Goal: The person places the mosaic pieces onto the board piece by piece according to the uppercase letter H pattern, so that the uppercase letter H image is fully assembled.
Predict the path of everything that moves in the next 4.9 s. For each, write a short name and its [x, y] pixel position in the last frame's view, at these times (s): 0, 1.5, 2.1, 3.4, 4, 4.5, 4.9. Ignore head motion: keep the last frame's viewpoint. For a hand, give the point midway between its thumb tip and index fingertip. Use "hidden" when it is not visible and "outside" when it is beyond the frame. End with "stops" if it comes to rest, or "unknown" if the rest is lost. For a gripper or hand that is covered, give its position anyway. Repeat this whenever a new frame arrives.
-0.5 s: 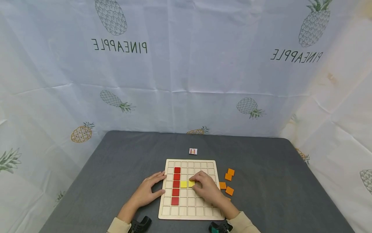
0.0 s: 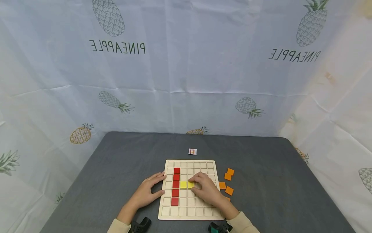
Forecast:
orange square tile: [231, 172] [231, 172] [231, 172] [210, 172] [198, 171] stops
right hand: [190, 187] [233, 169] [232, 173] [209, 174] [197, 172] [197, 172] [208, 170]

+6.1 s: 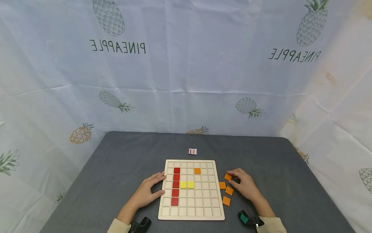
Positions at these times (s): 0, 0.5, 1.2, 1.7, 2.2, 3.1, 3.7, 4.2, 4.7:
orange square tile: [228, 177] [226, 176] [207, 177] [199, 177] stops
right hand: [228, 179] [227, 179] [206, 178] [198, 178] [197, 179] [216, 179] [229, 192] [230, 193] [227, 190]

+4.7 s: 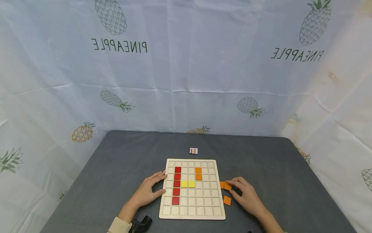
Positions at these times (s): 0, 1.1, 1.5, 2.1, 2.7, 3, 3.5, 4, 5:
orange square tile: [228, 186] [199, 184] stops
orange square tile: [223, 184] [223, 184] [223, 184] [223, 184] [223, 185] [224, 185] [220, 185] [204, 191] [199, 192]
right hand: [228, 189] [199, 185] [199, 186] [215, 184] [223, 187] [223, 188] [220, 188] [202, 194] [210, 193]

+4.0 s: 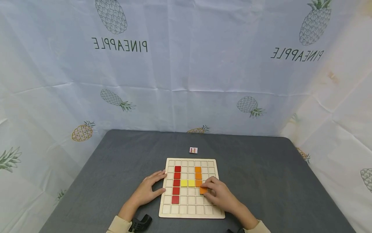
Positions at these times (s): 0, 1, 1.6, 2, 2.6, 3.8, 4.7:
orange square tile: [227, 200] [227, 200] [227, 200] [227, 199] [227, 198] [201, 201] [200, 200]
right hand: [202, 193] [209, 192] [224, 202] [224, 203] [226, 203] [198, 205] [198, 204]

